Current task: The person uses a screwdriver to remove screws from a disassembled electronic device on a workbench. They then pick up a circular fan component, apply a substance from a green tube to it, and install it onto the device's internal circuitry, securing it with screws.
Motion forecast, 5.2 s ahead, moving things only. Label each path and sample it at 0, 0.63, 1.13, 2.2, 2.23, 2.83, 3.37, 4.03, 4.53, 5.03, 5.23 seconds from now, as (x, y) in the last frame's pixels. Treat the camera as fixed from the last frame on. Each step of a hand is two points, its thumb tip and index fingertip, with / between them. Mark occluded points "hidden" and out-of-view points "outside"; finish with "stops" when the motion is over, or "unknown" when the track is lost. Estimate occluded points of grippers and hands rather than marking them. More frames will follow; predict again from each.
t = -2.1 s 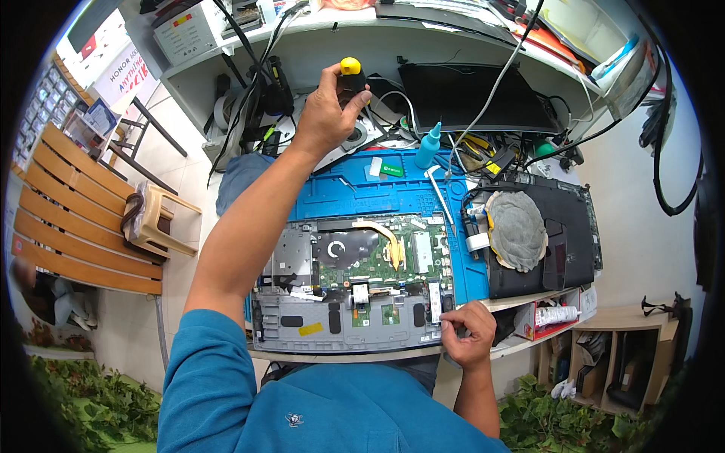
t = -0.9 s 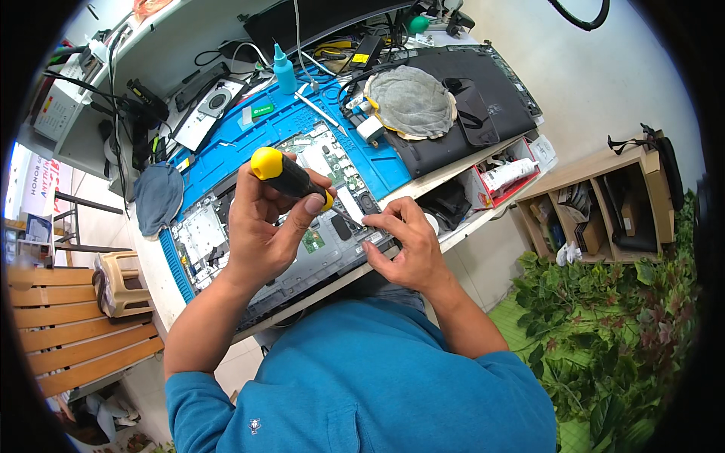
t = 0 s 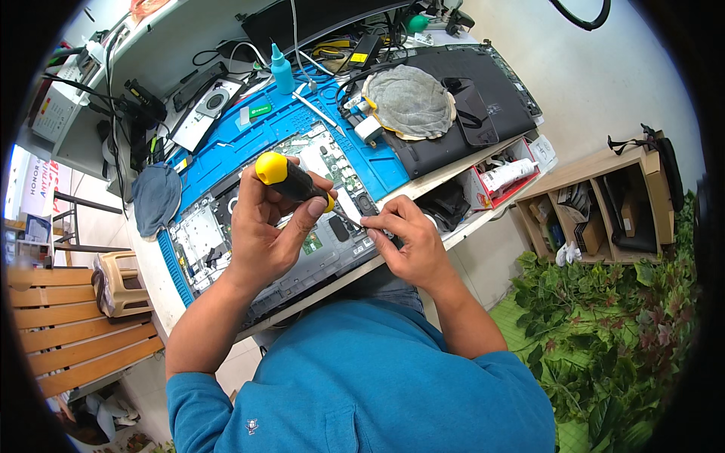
left hand: (316, 204)/(296, 161) (313, 206)/(293, 162) (310, 202)/(289, 158) (308, 200)/(287, 160) (309, 199)/(286, 161) (310, 204)/(276, 169) (325, 216)/(291, 174) (323, 216)/(287, 176) (324, 214)/(290, 172) (328, 210)/(294, 165) (331, 209)/(297, 163)
right hand: (374, 235)/(367, 221) (371, 230)/(368, 219) (365, 238)/(365, 220) (364, 236)/(365, 221) (364, 236)/(365, 221) (375, 231)/(367, 218) (366, 221)/(366, 216) stops

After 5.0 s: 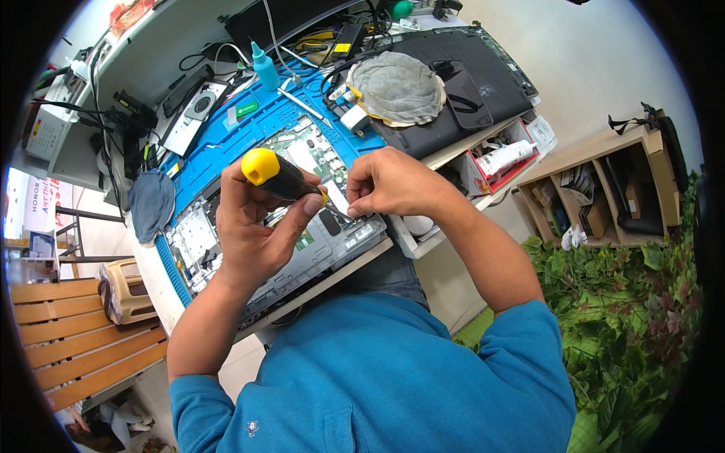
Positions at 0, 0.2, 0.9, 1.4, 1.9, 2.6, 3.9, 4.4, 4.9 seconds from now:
yellow and black screwdriver: (302, 189) (305, 188) (343, 193) hidden hidden hidden (97, 245) (138, 358) (157, 329)
left hand: (314, 204)/(276, 161) (318, 203)/(280, 158) (358, 209)/(370, 168) (365, 205)/(374, 178) (369, 189)/(376, 150) (351, 193)/(375, 168) (78, 257)/(33, 169) (108, 339)/(80, 302) (163, 326)/(124, 277)

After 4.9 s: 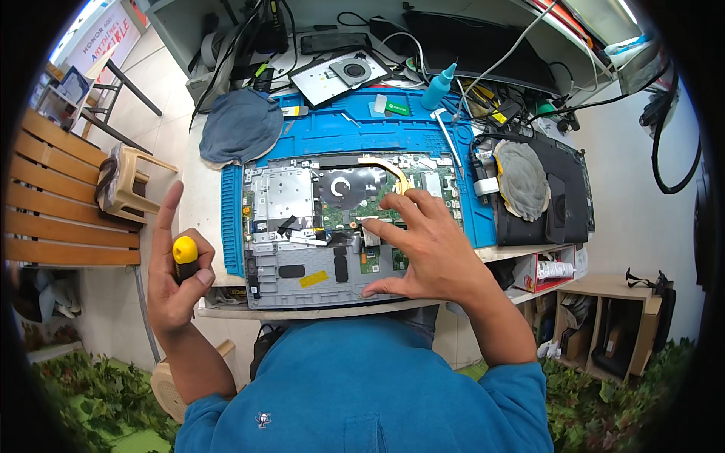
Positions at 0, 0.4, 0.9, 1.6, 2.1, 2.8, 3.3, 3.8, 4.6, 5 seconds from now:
yellow and black screwdriver: (188, 270) (198, 268) (187, 233) (211, 221) (200, 193) (267, 136) stops
silver laptop cooling fan: (352, 70) (352, 70) (352, 70) (352, 70) (352, 70) (352, 70) (352, 70) (352, 70) (340, 48) (376, 74)
left hand: (206, 274)/(175, 187) (216, 276)/(192, 191) (207, 236)/(188, 170) (234, 226)/(230, 169) (214, 201)/(211, 162) (273, 150)/(287, 117) (343, 86)/(341, 66) (346, 84)/(344, 57) (321, 29)/(338, 47) (344, 62)/(343, 41)
right hand: (368, 289)/(374, 228) (367, 289)/(366, 226) (363, 295)/(379, 224) (397, 234)/(409, 198) (446, 243)/(451, 235) (501, 267)/(508, 253) (490, 271)/(501, 263) (500, 282)/(512, 273) (382, 78)/(382, 67) (369, 52)/(358, 65)

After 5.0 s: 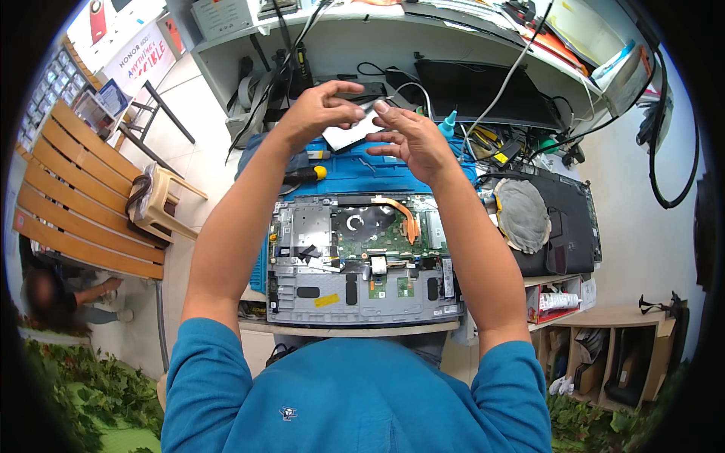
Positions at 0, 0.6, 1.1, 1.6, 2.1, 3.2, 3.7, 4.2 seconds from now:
silver laptop cooling fan: (388, 124) (435, 168) (500, 218) (508, 256) (522, 273) (469, 229) (426, 174) (407, 169)
small green and black brush: (289, 117) (289, 117) (289, 117) (289, 117) (289, 117) hidden (293, 94) (256, 122)
left hand: (360, 113)/(360, 92) (300, 158)/(300, 138) (238, 154)/(234, 159) (268, 202)/(270, 188) (273, 220)/(273, 205) (286, 104)/(285, 102) (299, 95)/(295, 90) (267, 110)/(266, 104)
right hand: (380, 105)/(374, 115) (461, 154)/(434, 157) (529, 211)/(492, 202) (539, 256)/(507, 240) (550, 279)/(523, 259) (499, 220)/(459, 210) (449, 162)/(411, 157) (431, 149)/(394, 155)

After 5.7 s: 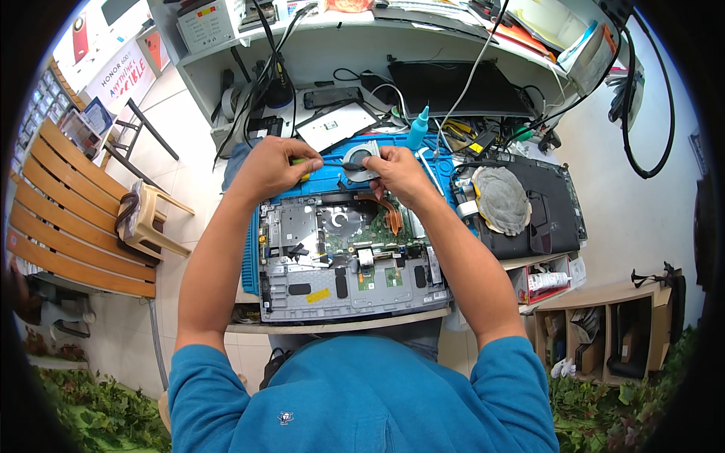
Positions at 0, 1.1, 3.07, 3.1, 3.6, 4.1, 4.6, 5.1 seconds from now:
silver laptop cooling fan: (361, 161) (357, 160) (352, 154) (352, 153) (350, 152) (371, 159) (368, 179) (375, 172)
small green and black brush: (319, 162) (320, 157) (304, 132) (307, 135) (321, 160) (248, 133) (276, 127) (283, 124)
left hand: (319, 165)/(316, 158) (315, 158)/(312, 152) (303, 132)/(299, 132) (306, 135)/(302, 134) (323, 161)/(320, 158) (252, 141)/(256, 129) (266, 137)/(267, 122) (249, 292)/(246, 265)
right hand: (361, 159)/(362, 167) (357, 163)/(359, 167) (355, 153)/(357, 161) (356, 152)/(356, 160) (366, 143)/(354, 151) (373, 162)/(369, 160) (368, 177)/(367, 177) (378, 170)/(371, 174)

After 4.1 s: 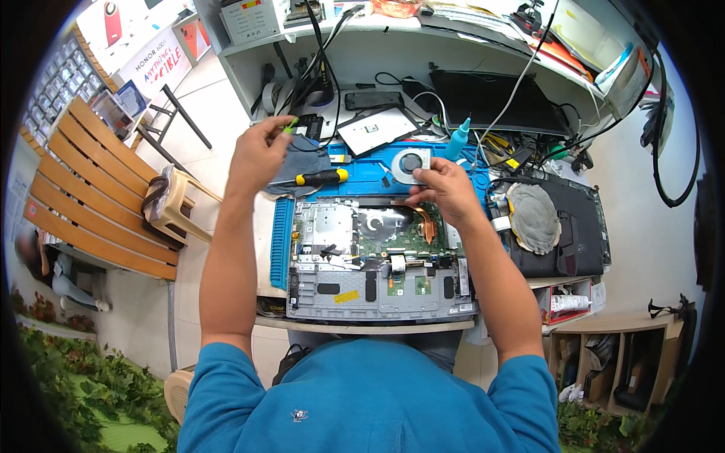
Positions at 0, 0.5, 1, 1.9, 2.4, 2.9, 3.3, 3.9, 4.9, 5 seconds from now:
silver laptop cooling fan: (410, 165) (406, 185) (414, 179) (358, 179) (374, 182) (378, 187) (377, 187) (377, 187) (374, 165) (372, 165)
small green and black brush: (289, 128) (316, 125) (324, 123) (324, 123) (324, 123) (324, 123) (324, 123) (324, 123) hidden hidden
green rubber air blower: (558, 152) (558, 152) (558, 152) (558, 152) (559, 149) (581, 175) (610, 271) (310, 236) (338, 132) (343, 131)
left hand: (293, 136)/(299, 125) (307, 134)/(309, 119) (279, 286)/(278, 259) (342, 184)/(344, 163) (361, 178)/(365, 166) (355, 177)/(354, 163) (192, 328)/(204, 337) (304, 245)/(300, 194) (359, 111)/(363, 116) (364, 105)/(365, 117)
right hand: (413, 169)/(409, 166) (407, 184)/(405, 184) (418, 177)/(410, 180) (562, 157)/(570, 154) (567, 148)/(573, 149) (603, 183)/(607, 184) (625, 301)/(625, 295) (352, 254)/(354, 227) (373, 190)/(392, 152) (372, 191)/(392, 151)

